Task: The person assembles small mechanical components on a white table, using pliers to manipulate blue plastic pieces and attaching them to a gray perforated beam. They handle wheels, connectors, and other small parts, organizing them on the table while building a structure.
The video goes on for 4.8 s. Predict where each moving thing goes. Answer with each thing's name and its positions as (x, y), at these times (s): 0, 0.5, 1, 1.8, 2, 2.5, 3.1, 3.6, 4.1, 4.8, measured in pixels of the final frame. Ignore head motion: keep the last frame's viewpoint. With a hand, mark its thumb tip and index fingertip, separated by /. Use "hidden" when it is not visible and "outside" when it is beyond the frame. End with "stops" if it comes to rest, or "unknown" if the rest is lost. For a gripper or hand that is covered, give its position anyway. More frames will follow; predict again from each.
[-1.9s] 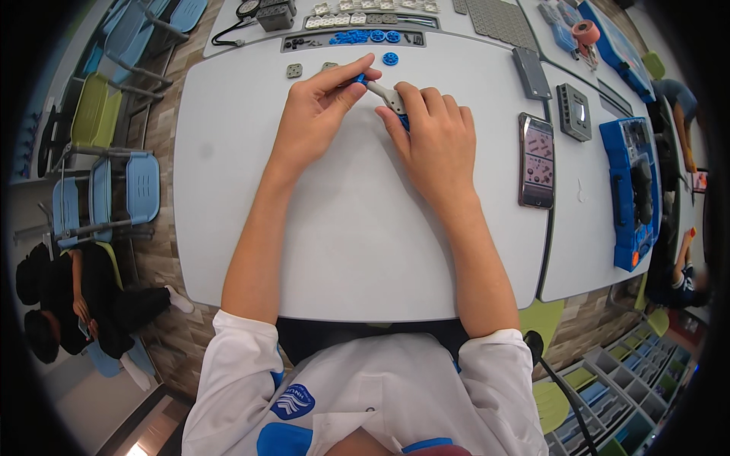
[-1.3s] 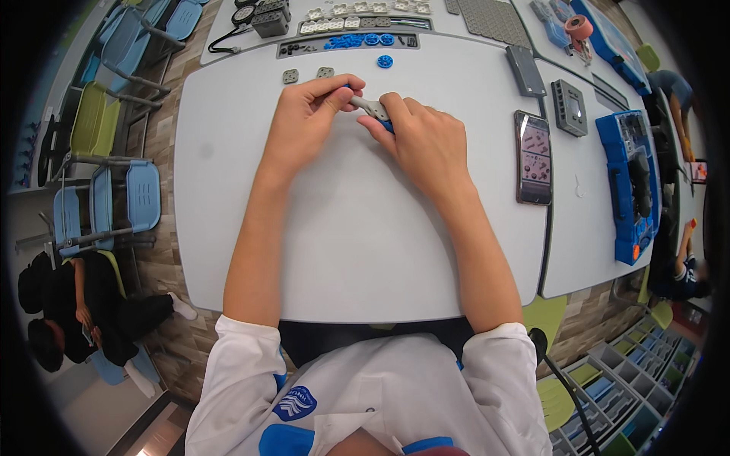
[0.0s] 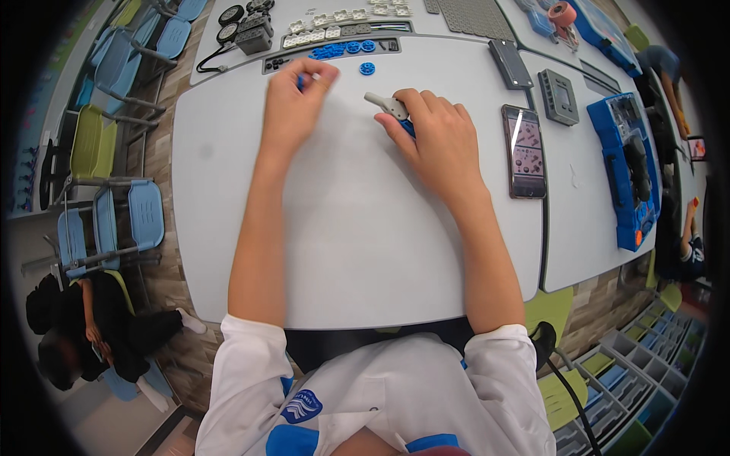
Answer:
blue-handled gray pliers: (399, 112) (413, 106) (367, 135) (361, 148) (378, 146) (400, 129) (410, 111) (413, 109) (442, 94) (456, 104)
small blue plastic wheel: (300, 82) (293, 50) (320, 118) (321, 123) (321, 124) (322, 128) hidden hidden (321, 122) (375, 105)
left hand: (335, 71)/(331, 79) (314, 39)/(319, 36) (311, 96)/(333, 72) (329, 120)/(336, 129) (304, 110)/(312, 123) (346, 116)/(343, 128) (359, 84)/(349, 94) (321, 37)/(315, 37) (317, 116)/(329, 103) (300, 105)/(303, 116)
right hand: (379, 118)/(404, 107) (392, 110)/(413, 101) (349, 144)/(369, 126) (346, 159)/(376, 145) (371, 147)/(401, 130) (375, 137)/(405, 126) (391, 117)/(413, 104) (398, 111)/(416, 100) (414, 101)/(428, 77) (378, 116)/(380, 95)

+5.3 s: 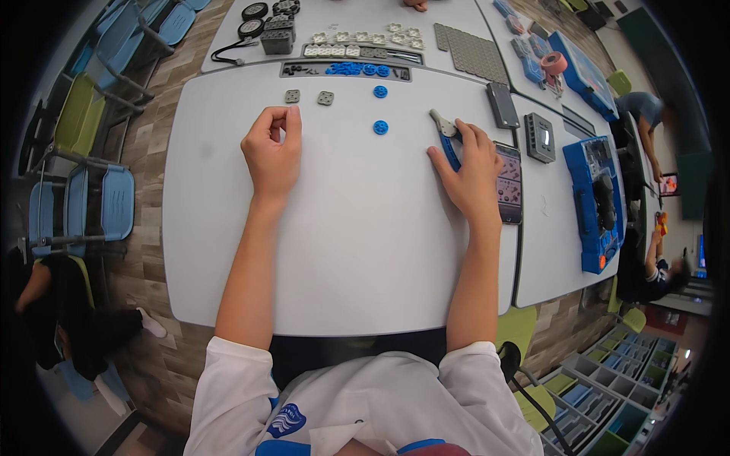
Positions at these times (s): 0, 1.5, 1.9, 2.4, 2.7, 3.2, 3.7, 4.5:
blue-handled gray pliers: (448, 137) (453, 136) (453, 136) (455, 132) (446, 131) (481, 89) (459, 81) (440, 147)
short gray perforated beam: hidden hidden outside outside outside outside outside (345, 139)
left hand: (296, 111)/(293, 117) (298, 124)/(287, 99) (296, 122)/(287, 96) (300, 129)/(291, 97) (303, 130)/(294, 99) (309, 125)/(301, 99) (316, 125)/(311, 104) (344, 119)/(368, 126)
right hand: (434, 152)/(460, 121) (434, 138)/(453, 116) (439, 131)/(460, 117) (449, 160)/(475, 135) (433, 151)/(461, 124) (453, 82)/(471, 70) (434, 95)/(460, 81) (429, 129)/(441, 122)

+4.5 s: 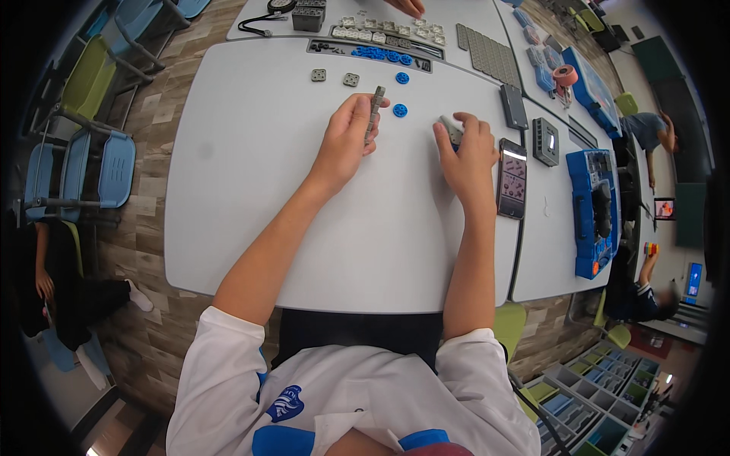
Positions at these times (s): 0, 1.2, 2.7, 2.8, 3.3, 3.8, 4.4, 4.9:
short gray perforated beam: (375, 111) (301, 94) (300, 98) (295, 97) (319, 110) (326, 109) (304, 88) (298, 86)
left hand: (367, 98)/(388, 109) (291, 71)/(323, 81) (291, 71)/(320, 91) (286, 69)/(318, 89) (312, 80)/(343, 103) (322, 82)/(343, 113) (304, 73)/(322, 102) (301, 72)/(322, 100)
right hand: (446, 118)/(457, 114) (429, 71)/(437, 73) (422, 60)/(428, 58) (421, 61)/(427, 59) (350, 140)/(345, 126) (342, 150)/(343, 142) (444, 76)/(447, 74) (428, 58)/(434, 56)

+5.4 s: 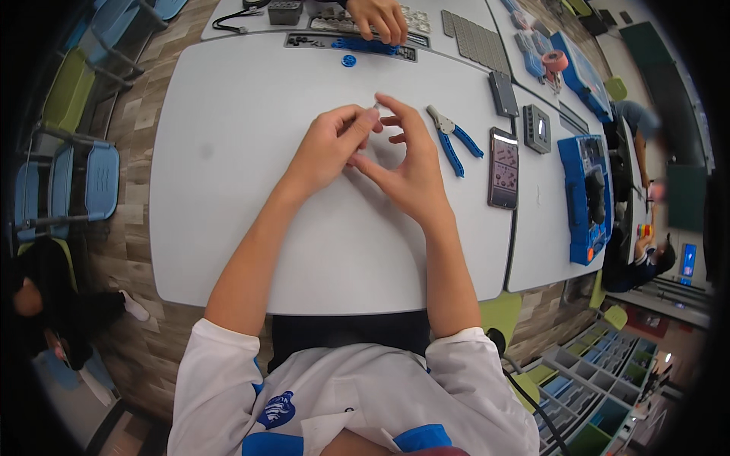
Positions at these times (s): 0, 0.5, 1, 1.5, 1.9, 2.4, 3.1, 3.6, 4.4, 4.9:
short gray perforated beam: (367, 128) (353, 116) (367, 109) (366, 136) (459, 19) (447, 23) stops
left hand: (370, 104)/(373, 129) (361, 125)/(360, 111) (352, 103)/(347, 82) (362, 117)/(363, 101) (359, 116)/(361, 106) (353, 118)/(360, 110) (353, 118)/(362, 112) (353, 118)/(361, 113) (367, 145)/(366, 131) (363, 145)/(357, 136)
right hand: (355, 156)/(381, 96) (391, 129)/(398, 103) (362, 129)/(378, 111) (361, 173)/(366, 90) (449, 44)/outside (439, 44)/outside (439, 41)/(437, 4) (441, 31)/outside (350, 143)/(349, 105) (342, 149)/(341, 116)

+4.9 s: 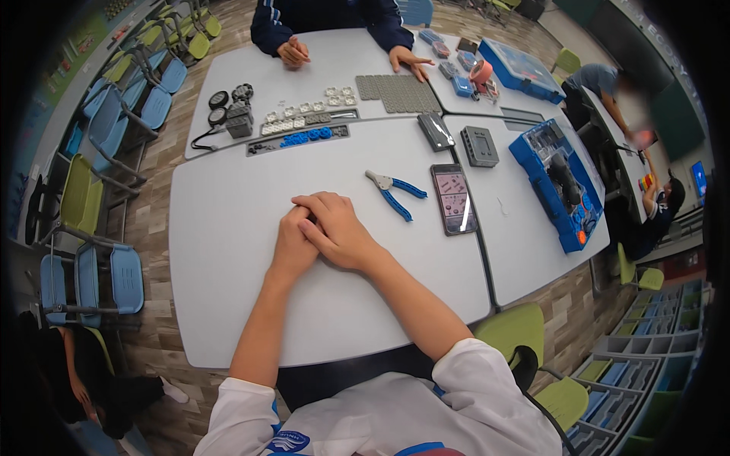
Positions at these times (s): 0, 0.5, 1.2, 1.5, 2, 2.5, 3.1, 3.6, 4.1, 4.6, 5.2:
left hand: (324, 220)/(319, 213) (326, 224)/(324, 211) (325, 213)/(329, 208) (328, 210)/(331, 205) (322, 204)/(327, 202) (324, 204)/(328, 201) (323, 205)/(328, 202) (325, 204)/(329, 201) (325, 205)/(330, 203) stops
right hand: (303, 227)/(298, 202) (309, 233)/(304, 203) (449, 213)/(463, 185) (449, 245)/(458, 216) (409, 197)/(408, 188) (476, 172)/(466, 175) (479, 178)/(468, 183) (479, 181)/(466, 189) (498, 158)/(484, 157) (410, 116)/(386, 69) (412, 116)/(367, 71)

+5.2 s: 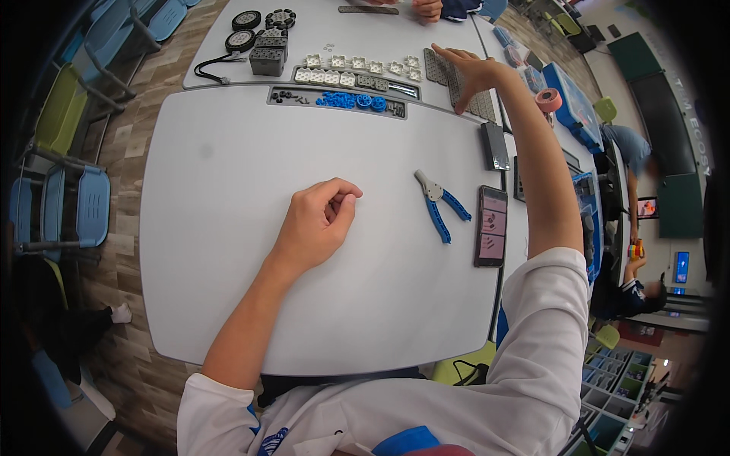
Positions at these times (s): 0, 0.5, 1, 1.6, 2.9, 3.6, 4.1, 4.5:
long gray perforated beam: (455, 84) (455, 84) (460, 76) (364, 186) (346, 192) (344, 185) (345, 198) (352, 195)
white square connector: (313, 60) (313, 60) (313, 60) (313, 60) (319, 62) (330, 49) (351, 176) (342, 192)
left hand: (350, 199)/(357, 199) (350, 199)/(357, 199) (349, 197)/(355, 198) (326, 179)/(332, 171) (316, 192)/(320, 177) (318, 188)/(317, 170) (322, 207)/(324, 188) (335, 217)/(329, 185)
right hand: (466, 114)/(434, 45) (466, 115)/(433, 47) (465, 97)/(439, 28) (329, 208)/(367, 163) (324, 60)/(319, 52) (335, 43)/(332, 25) (357, 175)/(361, 154) (348, 197)/(353, 180)

